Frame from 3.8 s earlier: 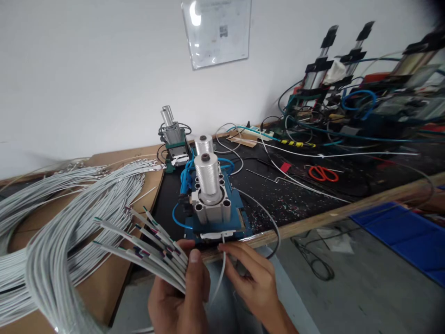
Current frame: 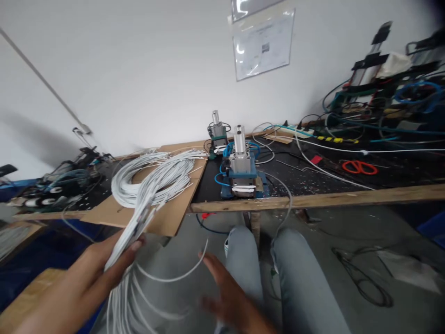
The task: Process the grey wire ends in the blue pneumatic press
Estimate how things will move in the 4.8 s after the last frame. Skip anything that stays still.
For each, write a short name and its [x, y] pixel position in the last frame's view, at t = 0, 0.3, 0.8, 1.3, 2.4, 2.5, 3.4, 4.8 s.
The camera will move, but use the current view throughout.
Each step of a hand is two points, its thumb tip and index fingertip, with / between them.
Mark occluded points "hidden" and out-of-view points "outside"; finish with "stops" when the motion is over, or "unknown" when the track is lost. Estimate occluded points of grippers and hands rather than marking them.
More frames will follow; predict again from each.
bundle of grey wires: hidden [179, 235] [212, 230] [211, 209] [221, 205] [219, 207] [211, 212] [222, 208]
single grey wire: hidden hidden [224, 226] [238, 214] [231, 235] [227, 236] [222, 238] [227, 238]
right hand: [197, 298]/[202, 252] [222, 253]/[218, 237] [222, 223]/[218, 233] [241, 206]/[233, 213] [233, 219]/[228, 234] [232, 220]/[225, 235] [226, 220]/[222, 241] [229, 225]/[225, 244]

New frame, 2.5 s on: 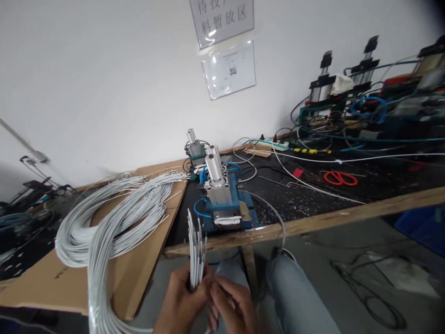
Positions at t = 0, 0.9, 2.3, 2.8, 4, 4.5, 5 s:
bundle of grey wires: [197, 258] [185, 271] [200, 263] [196, 264] hidden hidden [175, 205]
single grey wire: [210, 311] [200, 323] [208, 321] [205, 322] [218, 254] [223, 254] [222, 248]
left hand: [211, 272]/[209, 284] [204, 279]/[205, 299] [222, 275]/[215, 292] [214, 273]/[214, 288] unknown
right hand: [214, 281]/[207, 304] [204, 290]/[203, 324] [210, 293]/[208, 322] [208, 292]/[201, 318] [230, 245]/[220, 236] [234, 240]/[224, 232] [234, 236]/[223, 227]

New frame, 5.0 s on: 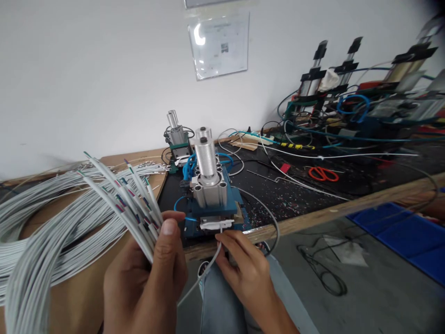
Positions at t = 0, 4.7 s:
bundle of grey wires: [140, 218] outside
left hand: [180, 218]/[181, 222] outside
right hand: [225, 245]/[212, 236] outside

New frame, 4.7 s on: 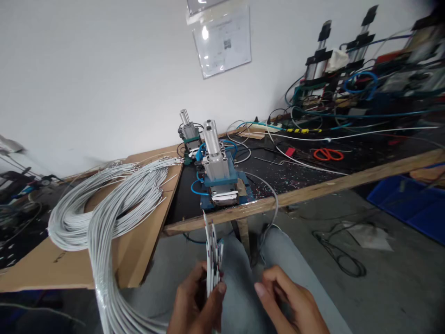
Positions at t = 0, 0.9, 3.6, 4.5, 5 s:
bundle of grey wires: [213, 262] [196, 278] [193, 280] [197, 255] [163, 213]
single grey wire: hidden [228, 301] [213, 330] [220, 287] [225, 237]
left hand: [224, 273]/[222, 280] [229, 288]/[220, 292] [217, 282]/[213, 298] [222, 254]/[217, 269] [200, 202]/[187, 203]
right hand: [256, 280]/[261, 300] [231, 306]/[229, 330] unknown

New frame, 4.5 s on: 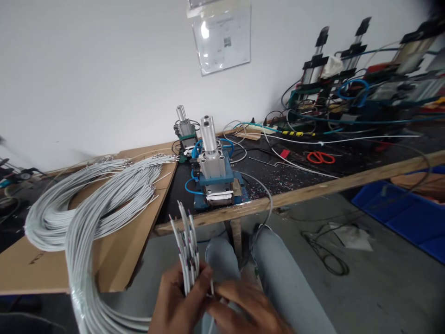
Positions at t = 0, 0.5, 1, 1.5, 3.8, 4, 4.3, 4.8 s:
bundle of grey wires: [189, 258] [153, 213] [156, 203] [161, 206] hidden [206, 261] [185, 254] [209, 269]
single grey wire: [212, 292] [219, 238] [219, 227] [219, 226] hidden hidden hidden hidden
single grey wire: hidden hidden hidden hidden hidden [216, 264] [220, 279] [222, 284]
left hand: [216, 257]/[209, 272] [195, 201]/[180, 202] [195, 194]/[184, 195] [196, 197]/[185, 197] unknown
right hand: [225, 315]/[205, 293] [225, 219]/[216, 212] [224, 209]/[217, 203] [222, 206]/[215, 202] unknown

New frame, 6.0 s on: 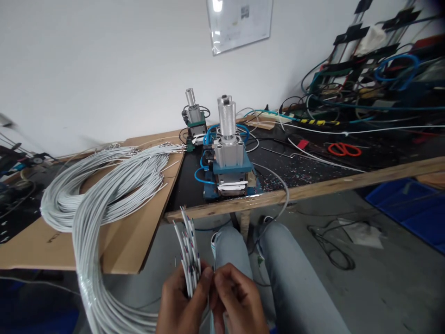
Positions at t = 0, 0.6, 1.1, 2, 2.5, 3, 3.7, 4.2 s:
bundle of grey wires: [191, 260] [198, 257] [199, 252] [190, 261] [192, 261] [215, 264] [192, 261] [195, 262]
single grey wire: [211, 295] [215, 292] [220, 290] [207, 298] [209, 298] [211, 298] [213, 297] [215, 300]
left hand: [214, 263]/[208, 281] [219, 275]/[215, 292] [216, 260]/[216, 278] [209, 265]/[206, 277] [211, 264]/[207, 278] [209, 288]/[214, 300] [213, 264]/[208, 282] [220, 267]/[211, 277]
right hand: [216, 270]/[211, 293] [215, 278]/[220, 301] [222, 265]/[218, 289] [210, 275]/[199, 292] [210, 276]/[198, 292] unknown

